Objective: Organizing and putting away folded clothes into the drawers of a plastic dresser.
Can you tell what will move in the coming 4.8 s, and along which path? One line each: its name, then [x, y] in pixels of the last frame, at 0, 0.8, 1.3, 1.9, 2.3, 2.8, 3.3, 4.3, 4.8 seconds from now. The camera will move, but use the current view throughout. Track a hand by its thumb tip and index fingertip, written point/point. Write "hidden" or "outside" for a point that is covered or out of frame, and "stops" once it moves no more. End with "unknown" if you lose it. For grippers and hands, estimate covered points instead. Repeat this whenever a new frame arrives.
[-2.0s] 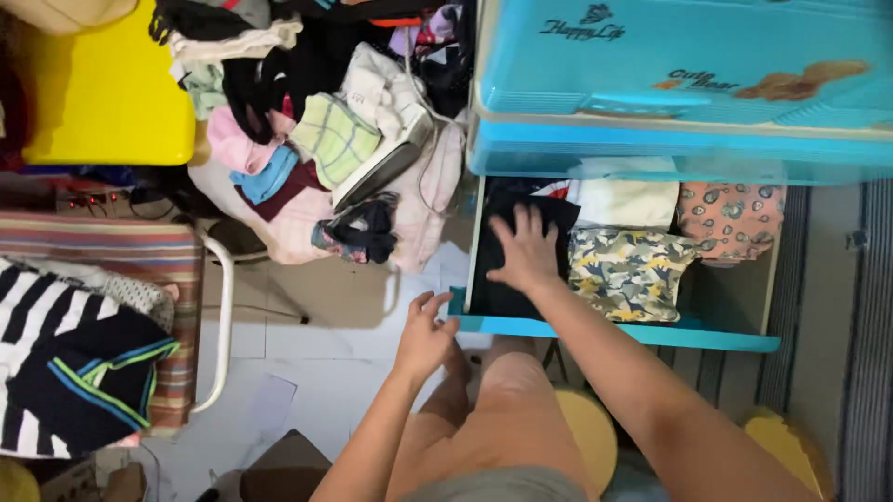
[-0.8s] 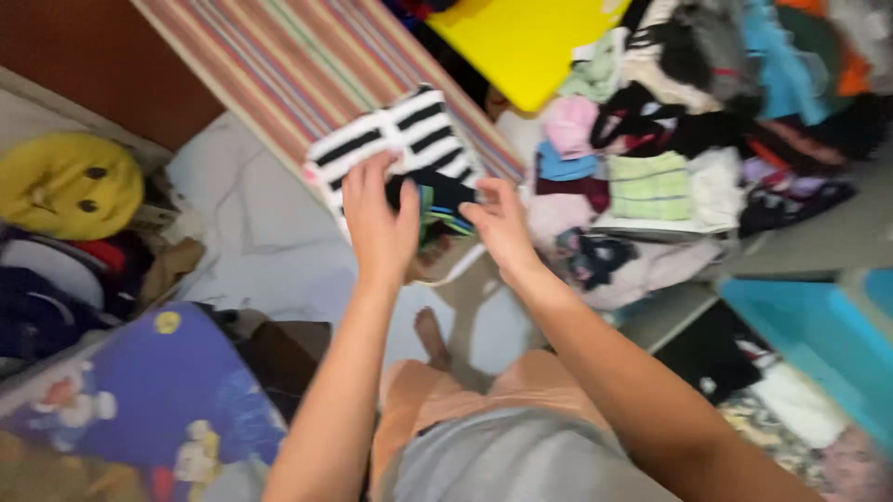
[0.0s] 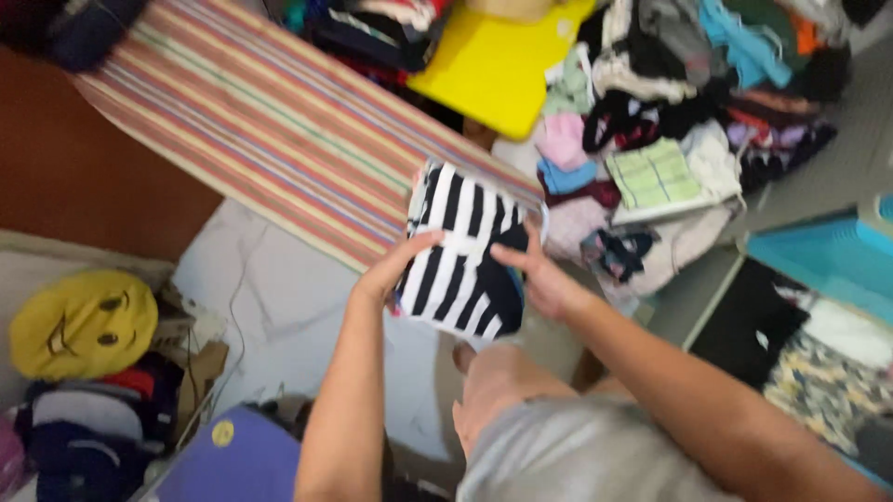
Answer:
black-and-white striped polo shirt: [465, 254] [680, 325] [715, 366] [731, 323] [801, 344] [868, 355] outside [793, 331] [847, 327]
white shirt with black lettering: [417, 202] [623, 292] [664, 300] [692, 275] [726, 273] [765, 314] [652, 302] [633, 306] [641, 311]
pink heart-print clothing bundle: [398, 300] [618, 370] [660, 431] [661, 374] [700, 396] [725, 403] [625, 384] [618, 391] [616, 397]
left hand: [447, 239]/[441, 217] [686, 322]/[685, 313] [761, 334]/[747, 323] [746, 327]/[728, 323] [792, 325]/[780, 312] [830, 359]/[818, 333] [683, 310]/[669, 309] [663, 309]/[659, 311] [669, 313]/[666, 318]
right hand: [495, 252]/[519, 217] [752, 311]/[758, 288] [830, 358]/[843, 334] [797, 356]/[867, 322] outside [871, 369]/outside outside [798, 342]/[791, 341] [738, 343]/[776, 298]

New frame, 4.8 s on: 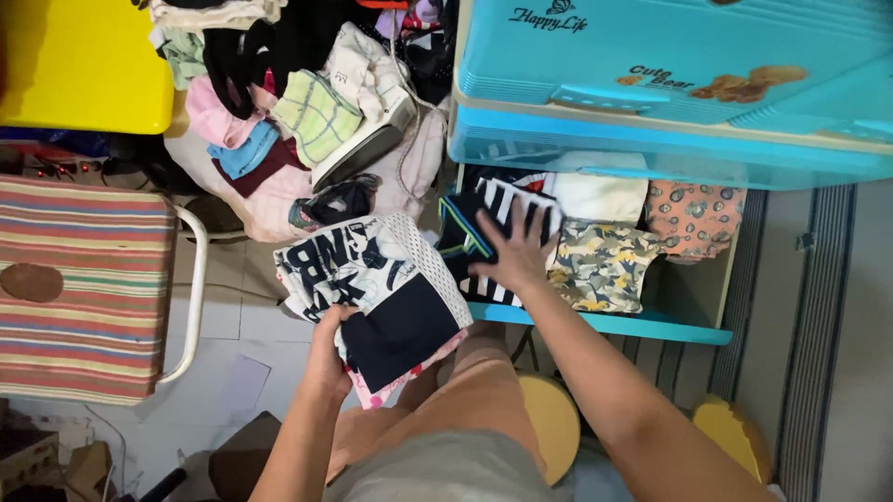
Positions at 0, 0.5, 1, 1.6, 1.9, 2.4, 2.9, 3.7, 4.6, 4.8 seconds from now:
white shirt with black lettering: [374, 293] [401, 297] [493, 312] [530, 295] [545, 293] [605, 250] [502, 194] [489, 181] [527, 182] [529, 182]
pink heart-print clothing bundle: [398, 382] [379, 396] [438, 352] [494, 307] [510, 296] [418, 317] [360, 325] [382, 330] [468, 272] [465, 275]
left hand: [346, 310]/[354, 312] [372, 315]/[382, 304] [462, 311]/[474, 295] [516, 311]/[506, 285] [527, 308]/[493, 270] [412, 310]/[413, 297] [344, 318]/[351, 307] [365, 321]/[371, 314] [466, 259]/[448, 245] [464, 265]/[453, 247]
right hand: [467, 275]/[480, 213] [474, 289]/[468, 228] [540, 288]/[529, 259] [555, 299]/[566, 269] [537, 298]/[526, 287] [618, 263]/[632, 247] [467, 200]/[489, 185] [476, 191]/[481, 175] [471, 148]/[483, 143] [467, 150]/[485, 138]

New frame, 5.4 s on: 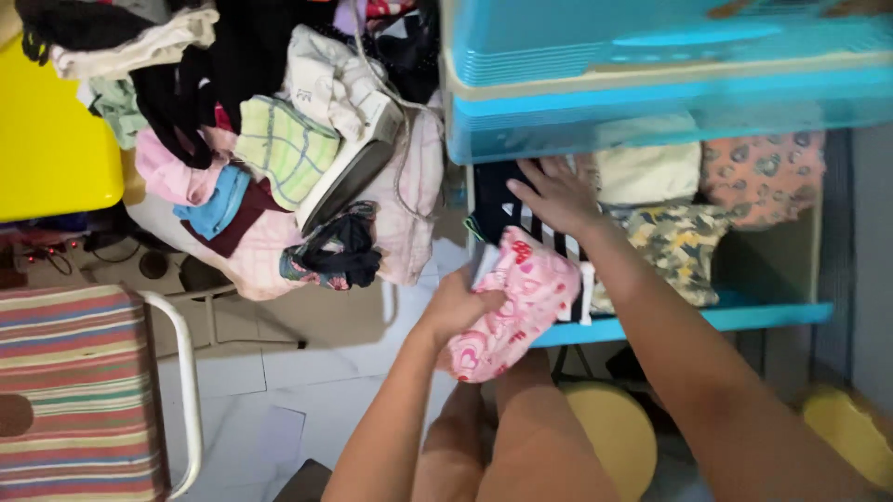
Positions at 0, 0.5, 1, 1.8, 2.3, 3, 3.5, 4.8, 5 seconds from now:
pink heart-print clothing bundle: [513, 307] [624, 369] [758, 365] [872, 260] [801, 263] [704, 266] [756, 261] [797, 281] [797, 281]
left hand: [496, 297]/[479, 260] [573, 341]/[582, 310] [696, 302]/[663, 289] [712, 301]/[725, 273] [681, 295]/[688, 267] [685, 296]/[686, 262] [687, 299]/[684, 267] [561, 313]/[556, 277] [343, 401]/[329, 365]
right hand: [515, 185]/[525, 150] [659, 311]/[616, 278] [801, 347]/[724, 305] [827, 263]/[873, 258] [767, 252]/[777, 277] [716, 264]/[704, 258] [724, 253]/[736, 255] [653, 319]/[629, 300] [516, 350]/[492, 333]

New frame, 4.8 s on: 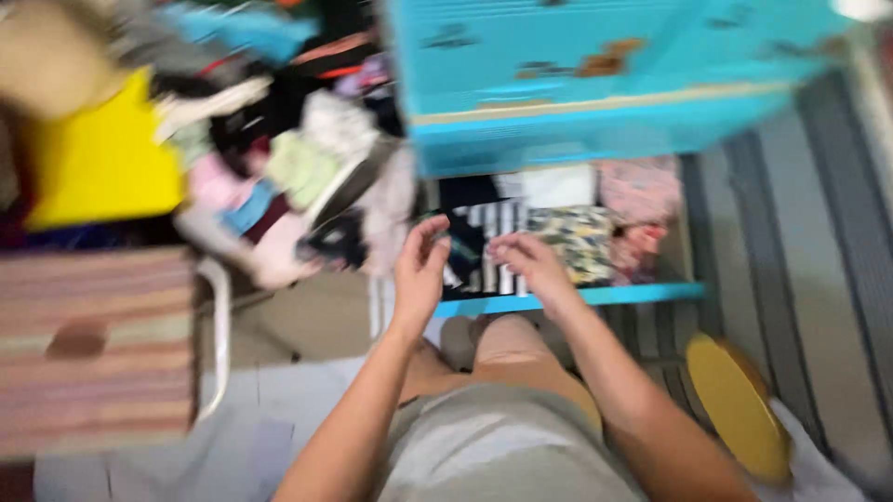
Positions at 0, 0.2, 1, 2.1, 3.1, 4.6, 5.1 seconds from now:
dark folded clothes stack: hidden hidden hidden outside outside hidden [397, 408]
left hand: [444, 241]/[442, 221] [308, 273]/[302, 252] [190, 490]/[184, 471] outside outside outside/[98, 412] [355, 484]/[388, 413]
right hand: [503, 251]/[495, 245] [407, 248]/[398, 244] [299, 312]/[297, 316] outside outside outside outside/[426, 488]

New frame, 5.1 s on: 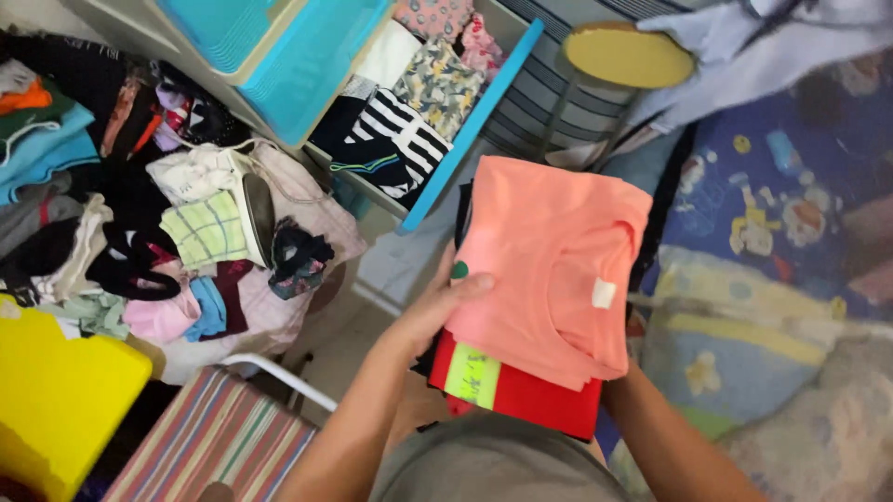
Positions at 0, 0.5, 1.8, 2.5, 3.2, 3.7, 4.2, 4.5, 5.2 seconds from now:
pink heart-print clothing bundle: [480, 46] [480, 46] [480, 46] [480, 46] [480, 46] [480, 46] [480, 46] [492, 60] [516, 15]
salmon pink T-shirt: [547, 268] [449, 128] [372, 111] [394, 125] [466, 59] outside [421, 63] [404, 113] [412, 112]
red shirt with neon stripe: [519, 388] [503, 230] [441, 161] [459, 181] stops
dark folded clothes stack: [458, 237] [388, 183] [465, 178] [384, 66] stops
left hand: [488, 281]/[455, 241] [430, 159]/[405, 159] [417, 178]/[379, 181] [389, 154]/[372, 184] [454, 118]/[431, 110] [462, 118]/[424, 92] [415, 71]/[384, 91] [407, 126]/[369, 146] [414, 128]/[382, 147]
right hand: [584, 281]/[547, 275] [492, 94]/[464, 109] [406, 127]/[377, 106] [438, 147]/[408, 132] [475, 57]/[461, 71] outside [455, 40]/[446, 51] [490, 84]/[495, 64] [521, 12]/[516, 1]

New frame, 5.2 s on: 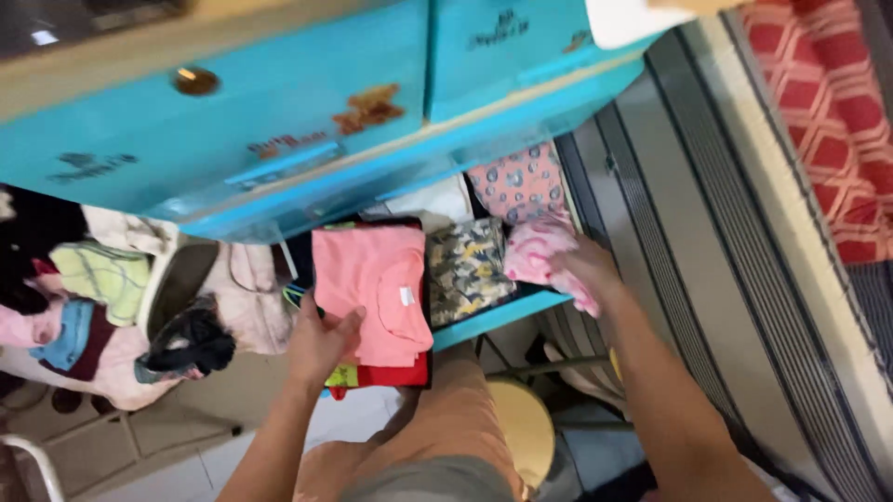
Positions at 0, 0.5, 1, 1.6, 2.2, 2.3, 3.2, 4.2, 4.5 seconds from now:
pink heart-print clothing bundle: [548, 258] [531, 303] [406, 320] [341, 322] [380, 311] [401, 306] [440, 335] outside outside
salmon pink T-shirt: [373, 293] [329, 307] [329, 307] [321, 302] [314, 297] [347, 282] [381, 325] hidden hidden
red shirt with neon stripe: [380, 374] [380, 374] [380, 374] [372, 381] [365, 388] [385, 370] [396, 352] outside outside
dark folded clothes stack: [391, 223] [391, 223] [391, 223] hidden hidden hidden [349, 364] outside outside
left hand: [361, 312]/[326, 298] [382, 335]/[371, 304] [262, 369]/[342, 339] [300, 342]/[320, 303] [329, 312]/[327, 316] [355, 319]/[329, 316] [370, 371]/[370, 328] outside outside
right hand: [550, 267]/[560, 243] [530, 291]/[504, 272] [472, 378]/[444, 327] [349, 332]/[371, 285] [344, 316]/[367, 263] [400, 297]/[422, 252] [448, 315]/[449, 267] outside outside

